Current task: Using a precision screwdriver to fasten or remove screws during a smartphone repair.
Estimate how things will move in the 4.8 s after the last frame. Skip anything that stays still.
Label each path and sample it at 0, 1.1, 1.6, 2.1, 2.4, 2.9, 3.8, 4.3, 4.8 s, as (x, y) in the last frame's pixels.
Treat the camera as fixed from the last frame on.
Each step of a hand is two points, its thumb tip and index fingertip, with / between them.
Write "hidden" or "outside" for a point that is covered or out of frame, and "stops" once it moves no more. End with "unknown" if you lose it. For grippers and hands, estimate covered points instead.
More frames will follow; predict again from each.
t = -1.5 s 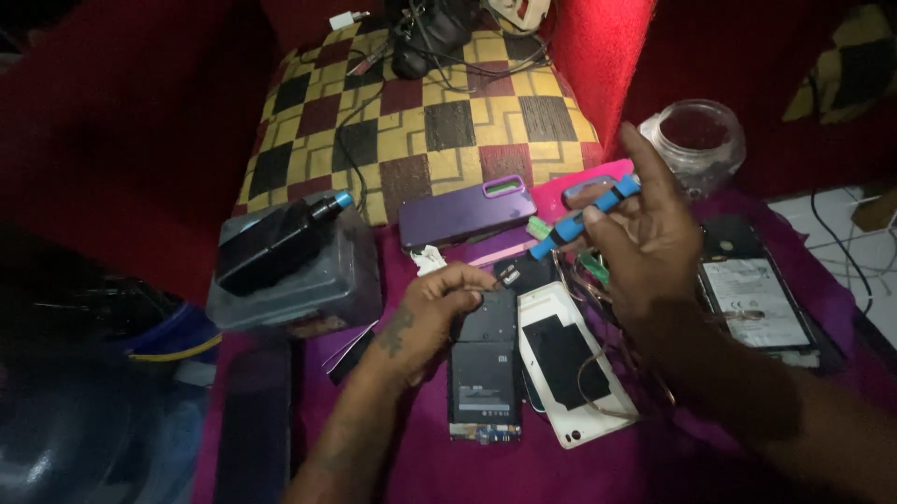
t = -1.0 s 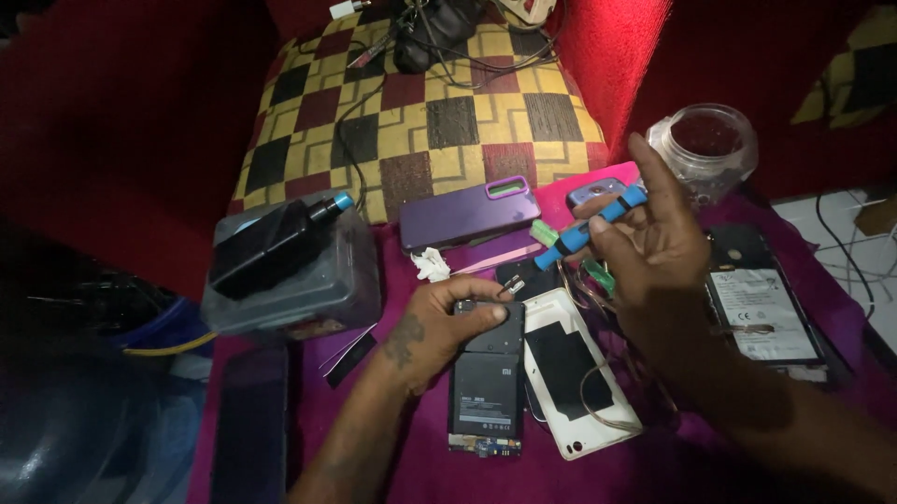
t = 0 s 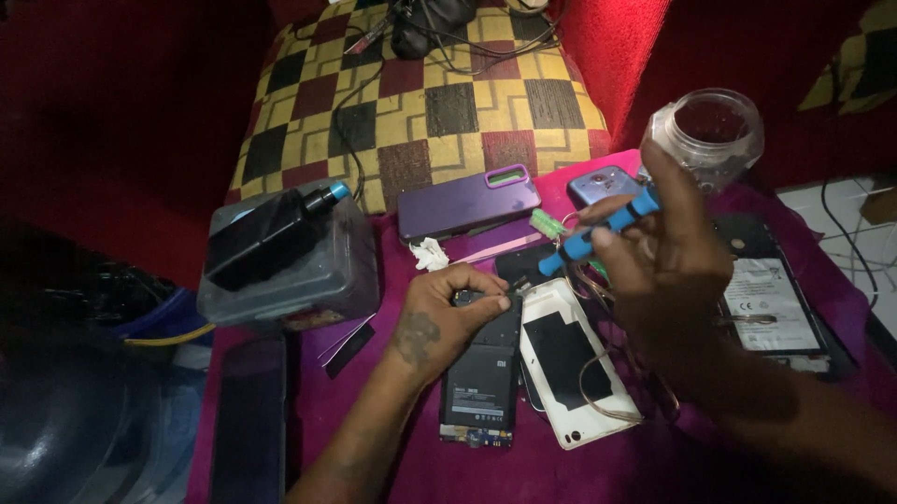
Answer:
blue precision screwdriver: (589, 241) (572, 264) (570, 265) (566, 265) (569, 264) (564, 269) (567, 268) (587, 240) (583, 241)
left hand: (503, 306)/(500, 300) (503, 307)/(496, 307) (503, 306)/(498, 302) (502, 305)/(495, 305) (503, 306)/(496, 301) (502, 307)/(493, 308) (506, 310)/(493, 308) (490, 318)/(475, 237) (484, 312)/(474, 240)
right hand: (611, 216)/(644, 146) (587, 257)/(618, 198) (583, 257)/(613, 202) (579, 255)/(598, 206) (582, 254)/(608, 202) (575, 260)/(591, 218) (579, 260)/(597, 210) (609, 217)/(637, 152) (597, 221)/(623, 154)

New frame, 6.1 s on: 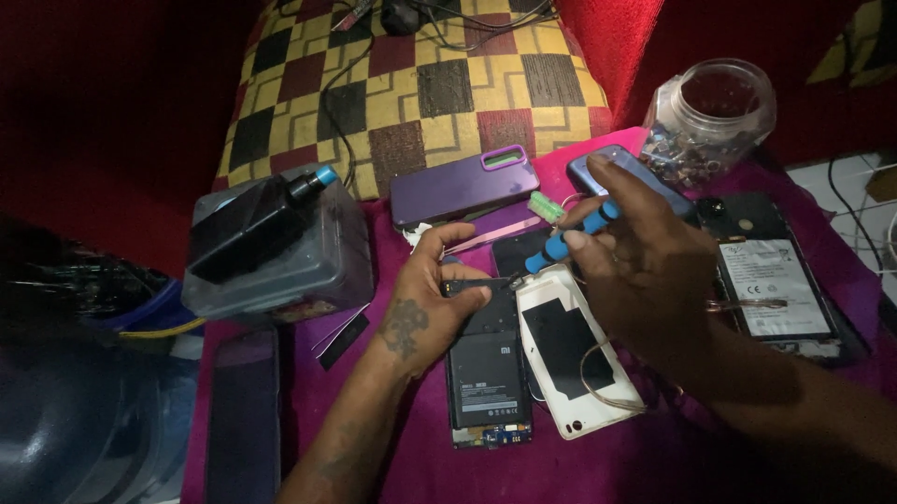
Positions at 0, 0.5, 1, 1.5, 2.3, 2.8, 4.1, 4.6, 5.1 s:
blue precision screwdriver: (565, 242) (561, 248) (549, 268) (543, 271) (515, 270) (518, 271) (569, 278) (578, 252) (586, 230)
opened black smartphone with exposed black battery: (486, 363) (487, 363) (489, 362) (488, 361) (482, 347) (483, 338) (487, 336) (488, 336) (479, 337)
left hand: (482, 299)/(472, 228) (484, 299)/(473, 228) (482, 298)/(471, 228) (484, 298)/(471, 227) (473, 287)/(449, 211) (463, 288)/(441, 201) (470, 287)/(449, 202) (472, 288)/(451, 202) (459, 284)/(452, 218)
right hand: (579, 231)/(599, 162) (577, 235)/(591, 173) (558, 259)/(549, 223) (544, 265)/(563, 223) (536, 275)/(514, 242) (534, 288)/(521, 261) (541, 291)/(520, 285) (534, 278)/(528, 282) (588, 210)/(582, 148)

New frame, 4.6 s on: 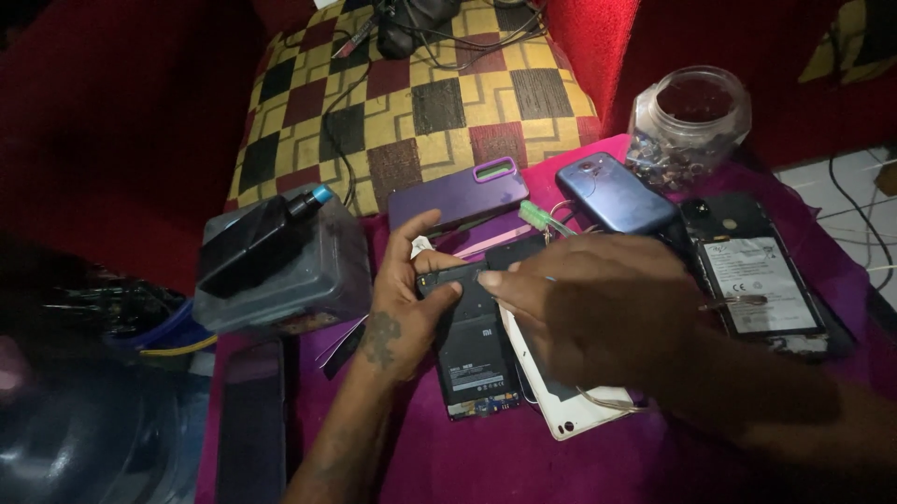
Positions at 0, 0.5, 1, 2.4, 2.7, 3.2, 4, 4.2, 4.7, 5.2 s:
blue precision screwdriver: (546, 255) (556, 234) (547, 269) (576, 207) (580, 202) (576, 204) (575, 209) (575, 208) (594, 194) (586, 207)
opened black smartphone with exposed black battery: (471, 340) (464, 343) (462, 347) (472, 383) stops
left hand: (457, 295)/(435, 213) (447, 292)/(438, 229) (452, 285)/(451, 274) (488, 287)/(491, 271) (495, 294)/(504, 283) (503, 293)/(510, 290) (507, 299)/(506, 299) (498, 294)/(503, 299) (503, 291)/(514, 293) (500, 290)/(510, 288)
right hand: (505, 282)/(498, 286) (556, 215)/(547, 156) (545, 255)/(524, 225) (601, 179)/(583, 134) (606, 174)/(590, 129) (600, 177)/(585, 128) (594, 180)/(585, 141) (598, 184)/(586, 142) (614, 169)/(616, 111) (601, 188)/(602, 126)

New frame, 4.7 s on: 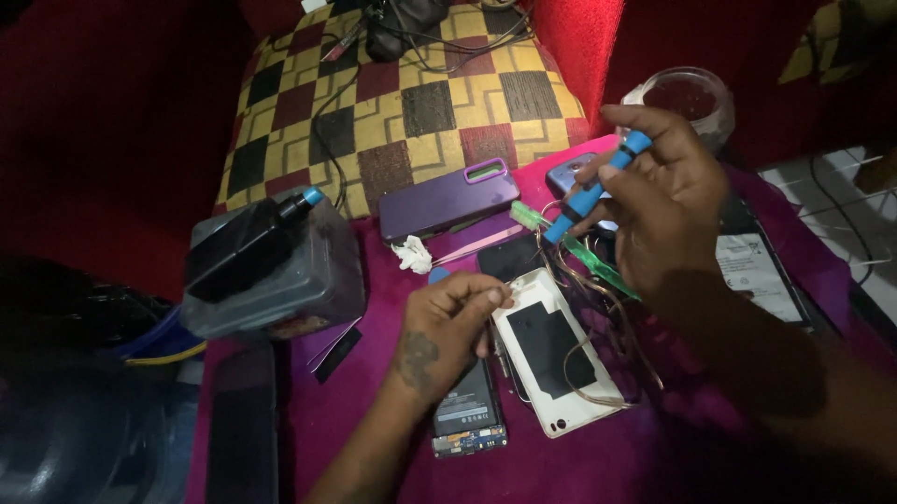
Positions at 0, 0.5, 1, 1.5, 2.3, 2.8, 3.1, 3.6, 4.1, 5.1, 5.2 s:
blue precision screwdriver: (587, 197) (579, 211) (581, 210) (577, 215) (579, 211) (578, 215) (577, 217) (576, 213) (575, 215) (580, 206) (581, 206)
left hand: (497, 295)/(508, 296) (494, 294)/(504, 292) (495, 294)/(505, 292) (495, 293)/(501, 289) (486, 286)/(498, 289) (490, 288)/(499, 287) (493, 288)/(502, 290) (488, 290)/(493, 284) (489, 290)/(495, 286) (482, 289)/(497, 283) (481, 287)/(497, 280)
right hand: (607, 173)/(608, 115) (594, 191)/(595, 130) (597, 193)/(603, 131) (591, 194)/(602, 138) (596, 190)/(603, 133) (590, 194)/(602, 136) (587, 194)/(603, 138) (593, 189)/(605, 134) (582, 198)/(599, 146) (590, 184)/(605, 131) (593, 183)/(607, 128)

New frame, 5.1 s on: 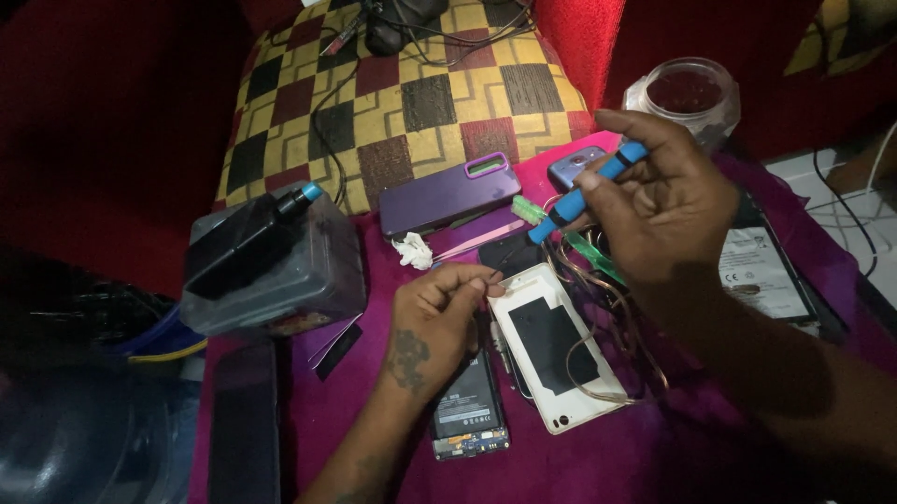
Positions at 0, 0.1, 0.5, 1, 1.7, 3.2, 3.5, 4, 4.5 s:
blue precision screwdriver: (577, 200) (578, 200) (578, 200) (575, 199) (571, 198) (512, 296) (507, 303) stops
opened black smartphone with exposed black battery: (467, 388) (467, 388) (467, 388) (467, 388) (460, 381) (451, 345) (450, 349) stops
left hand: (480, 285)/(495, 279) (479, 283)/(495, 276) (476, 285)/(495, 277) (439, 289)/(431, 256) (437, 340)/(440, 265) (440, 296)/(442, 269) (443, 302)/(446, 272) stops
right hand: (588, 178)/(603, 123) (591, 177)/(605, 120) (591, 177)/(601, 121) (585, 177)/(596, 122) (578, 180)/(592, 119) (520, 293)/(533, 253) (519, 300)/(541, 269) (519, 310)/(518, 281) (521, 313)/(513, 282)

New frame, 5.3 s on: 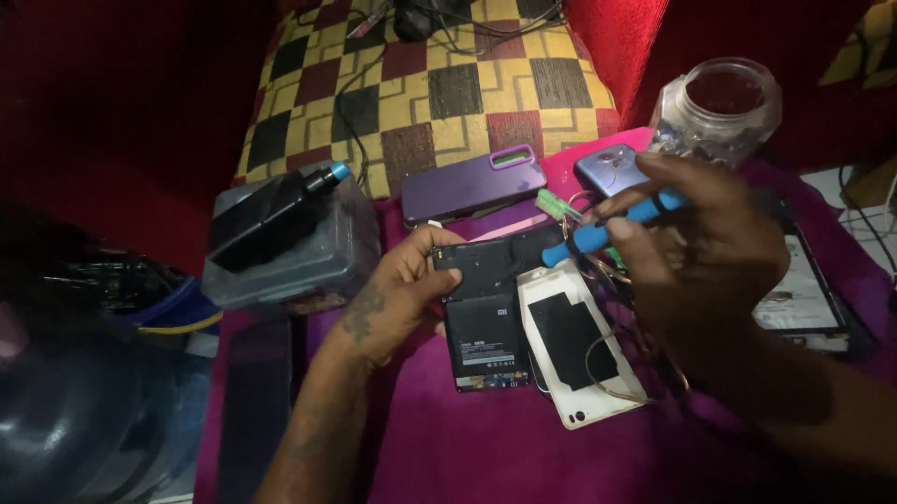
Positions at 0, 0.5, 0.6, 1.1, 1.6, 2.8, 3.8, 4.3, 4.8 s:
blue precision screwdriver: (598, 234) (594, 232) (593, 232) (592, 234) (589, 237) (572, 258) (539, 292) stops
opened black smartphone with exposed black battery: (482, 314) (478, 308) (477, 307) (479, 310) (481, 309) (492, 318) (504, 332) stops
left hand: (458, 281)/(465, 253) (447, 269)/(460, 243) (444, 265)/(460, 244) (442, 261)/(461, 244) (443, 265)/(464, 243) (465, 267)/(484, 253) (475, 267)/(492, 263) stops
right hand: (621, 215)/(653, 161) (617, 216)/(645, 162) (615, 217)/(643, 158) (608, 215)/(637, 160) (606, 219)/(635, 165) (589, 249)/(607, 203) (553, 300)/(558, 268) (552, 304)/(554, 278) (551, 306)/(549, 279)

